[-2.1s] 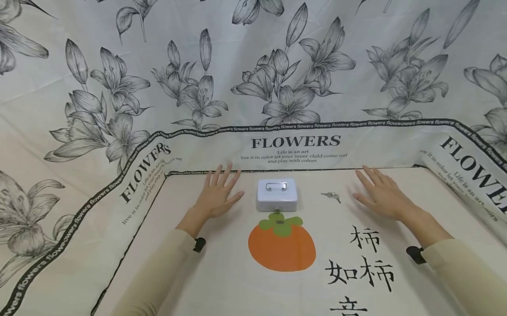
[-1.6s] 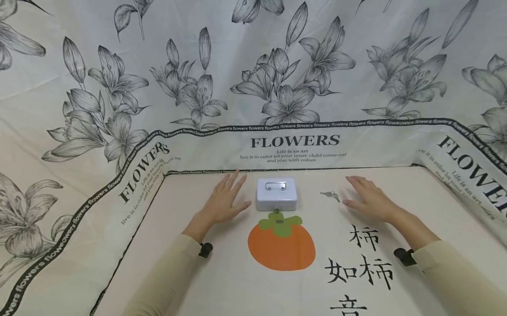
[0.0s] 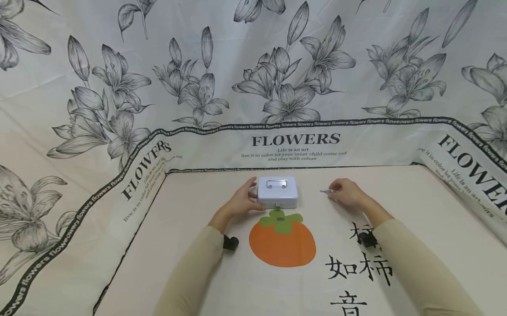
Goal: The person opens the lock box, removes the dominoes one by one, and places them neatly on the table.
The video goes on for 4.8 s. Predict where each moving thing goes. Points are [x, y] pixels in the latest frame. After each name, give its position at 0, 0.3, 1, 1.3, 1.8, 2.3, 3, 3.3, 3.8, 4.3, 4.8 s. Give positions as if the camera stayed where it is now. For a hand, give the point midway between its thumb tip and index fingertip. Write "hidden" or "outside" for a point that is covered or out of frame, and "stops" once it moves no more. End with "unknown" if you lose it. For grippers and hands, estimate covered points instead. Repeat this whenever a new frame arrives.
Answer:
small silver keys on a ring: [330, 191] [328, 192] [328, 192] [329, 193] [326, 193] [315, 201] [306, 208] [305, 209] [298, 207] [289, 205] [284, 201]
right hand: [336, 191] [336, 191] [335, 193] [335, 194] [333, 194] [323, 199] [313, 207] [311, 207] [303, 205] [297, 205] [293, 203]

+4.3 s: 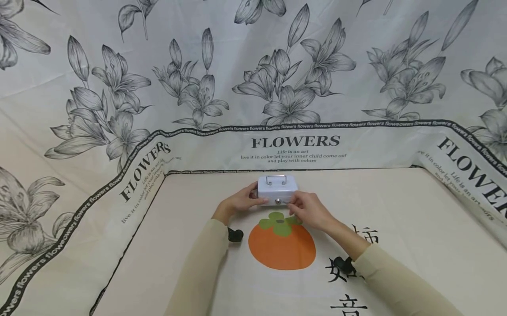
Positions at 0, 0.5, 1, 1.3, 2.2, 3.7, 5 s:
small silver keys on a ring: [289, 207] [284, 203] [281, 201] stops
right hand: [297, 207] [292, 205] [291, 205] [289, 204] [284, 205] stops

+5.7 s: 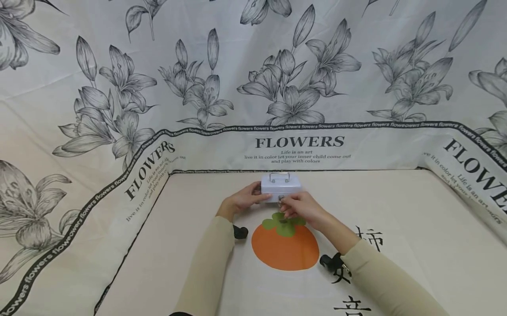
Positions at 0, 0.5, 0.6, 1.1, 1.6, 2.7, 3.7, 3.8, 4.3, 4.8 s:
small silver keys on a ring: [281, 203] [281, 203] [281, 203] [282, 204] [279, 216] stops
right hand: [289, 203] [289, 202] [290, 202] [290, 204] [296, 204] [303, 191] [299, 192] [300, 192] [299, 190] [299, 186]

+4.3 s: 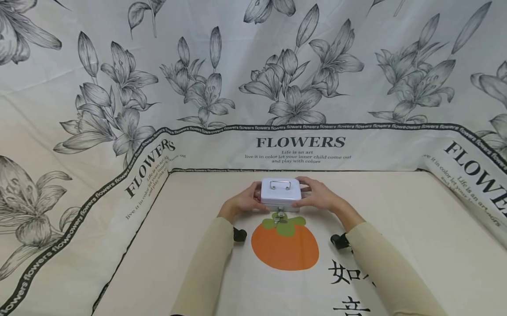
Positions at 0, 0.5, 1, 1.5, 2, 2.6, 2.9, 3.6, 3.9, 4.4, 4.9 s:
right hand: [300, 190] [300, 187] [302, 180] [302, 171] [304, 169] [306, 168] [306, 168] [308, 167] [311, 169] [310, 186] [300, 197]

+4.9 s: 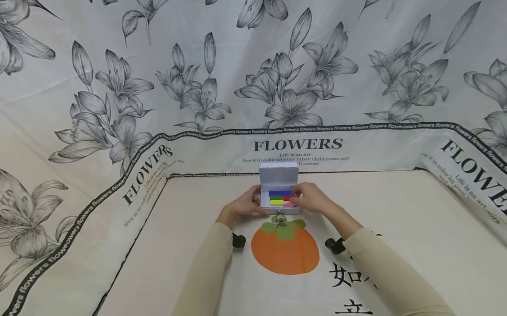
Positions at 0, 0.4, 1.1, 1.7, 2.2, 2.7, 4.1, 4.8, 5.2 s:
yellow domino: [276, 202] [276, 202] [272, 202] [265, 203] [266, 203] [266, 202] [265, 204] hidden hidden
right hand: [299, 199] [291, 203] [287, 203] [280, 203] [280, 204] [281, 203] [280, 204] [276, 202] [275, 201]

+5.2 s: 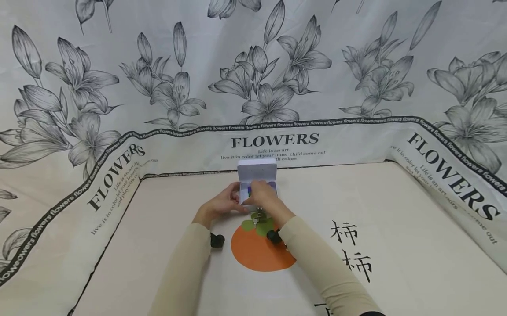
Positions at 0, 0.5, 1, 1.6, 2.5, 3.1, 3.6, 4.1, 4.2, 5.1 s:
yellow domino: hidden [249, 198] [253, 195] [253, 195] [263, 189] [283, 187] [288, 189] [287, 192] stops
right hand: [255, 198] [256, 200] [260, 198] [259, 199] [270, 194] [288, 190] [294, 191] stops

